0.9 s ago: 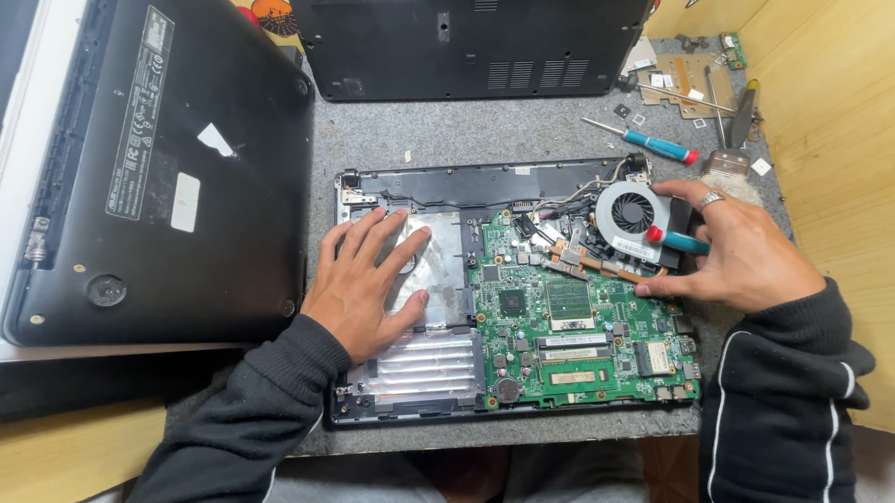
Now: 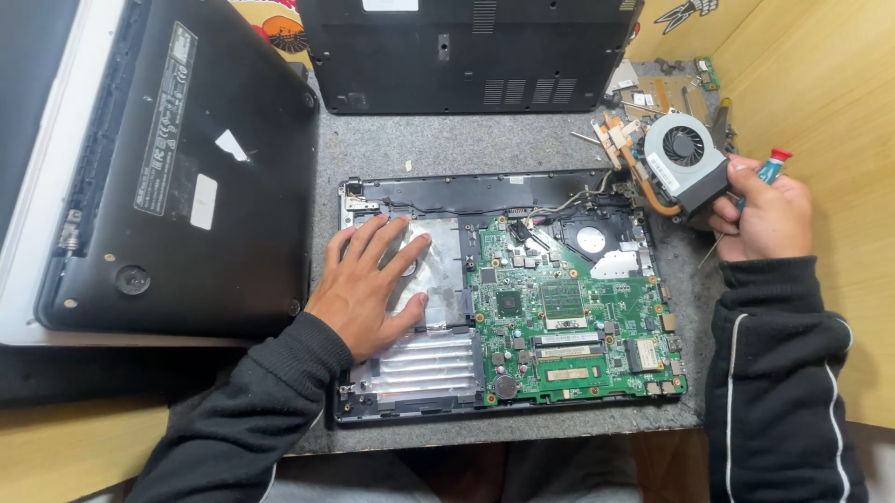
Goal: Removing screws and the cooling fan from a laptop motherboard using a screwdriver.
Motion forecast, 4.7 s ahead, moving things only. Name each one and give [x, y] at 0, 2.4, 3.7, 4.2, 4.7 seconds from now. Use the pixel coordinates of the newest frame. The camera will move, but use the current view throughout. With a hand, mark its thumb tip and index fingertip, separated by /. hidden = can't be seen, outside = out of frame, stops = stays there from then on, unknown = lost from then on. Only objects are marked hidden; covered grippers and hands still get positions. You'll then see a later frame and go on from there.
cooling fan with copper heatsink: [680, 156] [529, 118] stops
teal screwdriver with red cap: [762, 179] hidden hidden hidden [882, 322]

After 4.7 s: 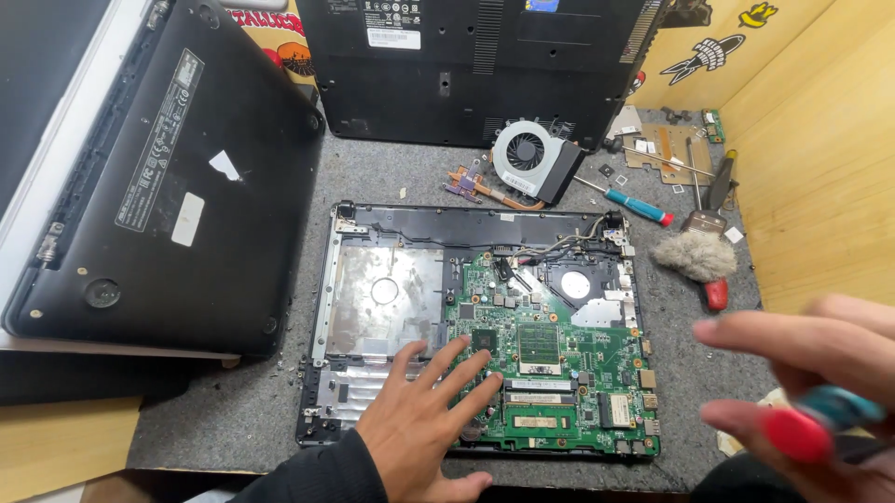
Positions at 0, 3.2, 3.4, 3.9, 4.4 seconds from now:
teal screwdriver with red cap: [834, 416] [509, 206] [508, 206] [505, 203] [497, 211]
left hand: [495, 481]/[498, 378] [505, 478]/[503, 469] [431, 320]/[455, 303] [498, 189]/[529, 164] [523, 180]/[534, 179]
right hand: [704, 414]/[703, 328] [506, 214]/[508, 188] [502, 214]/[504, 189] [503, 218]/[487, 197] [501, 219]/[512, 213]

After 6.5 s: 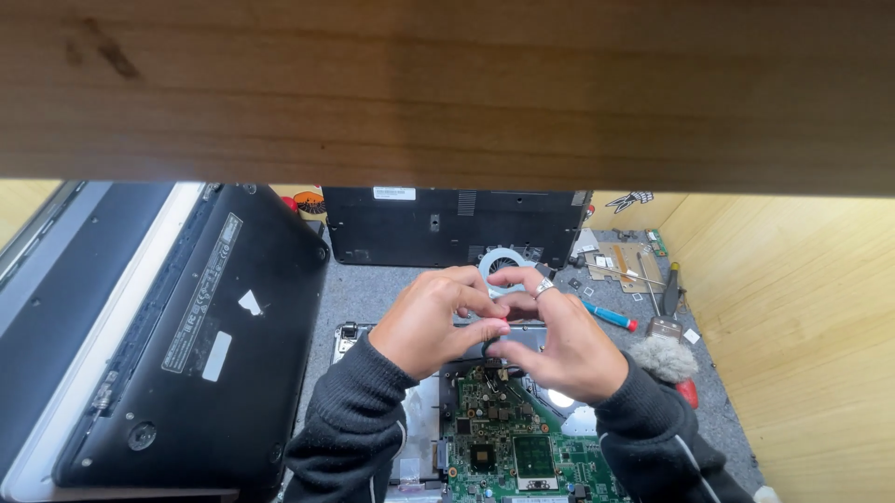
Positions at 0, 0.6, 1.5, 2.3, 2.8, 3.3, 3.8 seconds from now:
left hand: [504, 325]/[499, 323] [498, 326]/[492, 324] [511, 339]/[510, 337] [506, 329]/[503, 327] [508, 332]/[506, 330] [510, 324]/[495, 326] [509, 330]/[486, 335]
right hand: [496, 346]/[487, 284] [489, 345]/[483, 286] [504, 356]/[484, 270] [495, 347]/[478, 312] [502, 356]/[491, 295] [497, 336]/[502, 291] [491, 339]/[497, 338]

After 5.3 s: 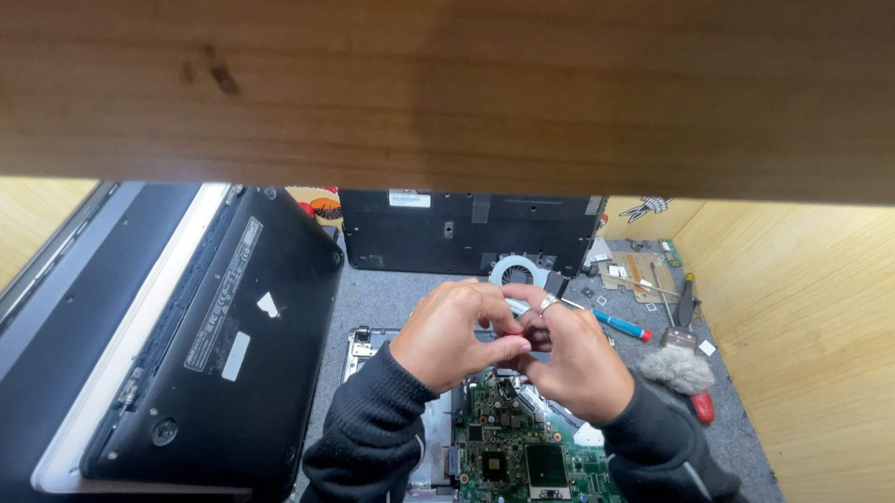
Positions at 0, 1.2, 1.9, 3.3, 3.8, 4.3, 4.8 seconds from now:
teal screwdriver with red cap: hidden hidden [512, 343] [510, 341] [510, 342] [510, 338] [495, 321]
left hand: [527, 344]/[510, 345] [525, 348]/[520, 342] [521, 344]/[514, 340] [519, 338]/[513, 336] [517, 342]/[512, 341] [513, 336]/[507, 334] [508, 319]/[504, 321]
right hand: [514, 355]/[499, 297] [499, 378]/[491, 281] [506, 363]/[501, 286] [504, 358]/[492, 300] [512, 356]/[485, 292] [503, 353]/[495, 296] [505, 368]/[506, 351]

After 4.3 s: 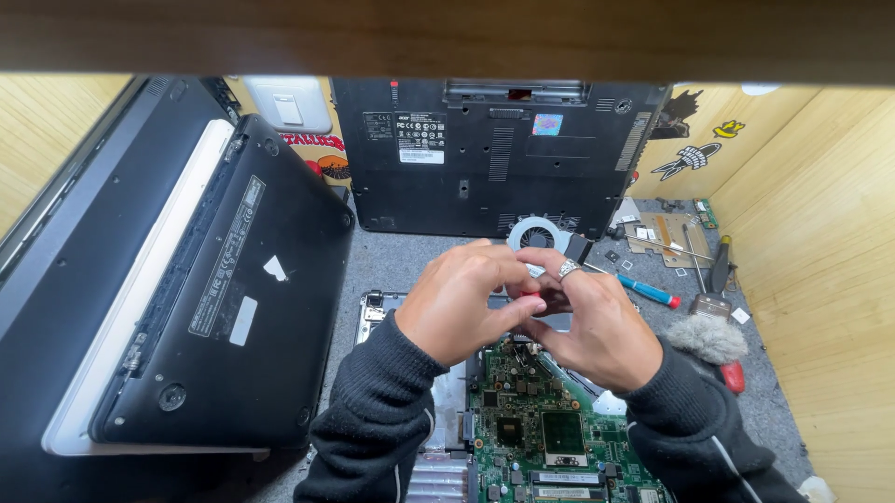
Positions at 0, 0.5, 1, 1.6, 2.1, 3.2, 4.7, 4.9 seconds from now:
teal screwdriver with red cap: [529, 305] [513, 287] [468, 271] [488, 287] [494, 296] [499, 325] [502, 328] [482, 299]
left hand: [532, 303]/[525, 300] [527, 284]/[522, 286] [481, 270]/[473, 263] [503, 294]/[498, 284] [517, 308]/[506, 299] [507, 329]/[503, 333] [511, 336]/[510, 334] [485, 302]/[487, 302]
right hand: [520, 320]/[512, 260] [522, 335]/[523, 317] [513, 344]/[515, 347] [653, 328]/[653, 333] [615, 329]/[621, 321] [495, 351]/[505, 350] [493, 357]/[504, 334] [601, 294]/[605, 262]

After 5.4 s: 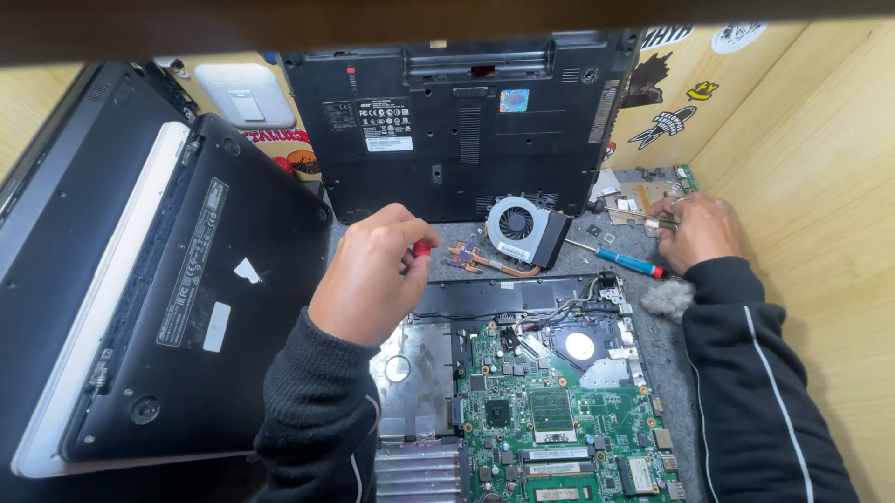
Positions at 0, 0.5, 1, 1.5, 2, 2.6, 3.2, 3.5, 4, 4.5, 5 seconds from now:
teal screwdriver with red cap: [421, 250] [437, 253] [408, 258] [347, 269] stops
long black-handled screwdriver: [652, 221] [640, 220] [709, 129] [461, 291] [462, 293] [437, 290] [397, 283] [453, 359] [489, 345] [485, 337] [467, 340]
left hand: [416, 250]/[437, 251] [431, 264]/[438, 244] [438, 242]/[437, 190] [482, 265]/[495, 202] [483, 268]/[497, 206] [448, 250]/[432, 186] [358, 240]/[313, 176] [498, 335]/[498, 272] [519, 357]/[531, 308] [513, 348]/[522, 303] [496, 329]/[484, 280]
right hand: [672, 231]/[653, 220] [654, 224]/[652, 233] [693, 167]/[687, 166] [472, 338]/[476, 349] [465, 338]/[480, 347] [502, 352]/[505, 325] [607, 315]/[598, 306] [690, 355]/[688, 355] [502, 426]/[506, 383] [473, 412]/[479, 401] [489, 419]/[496, 412]

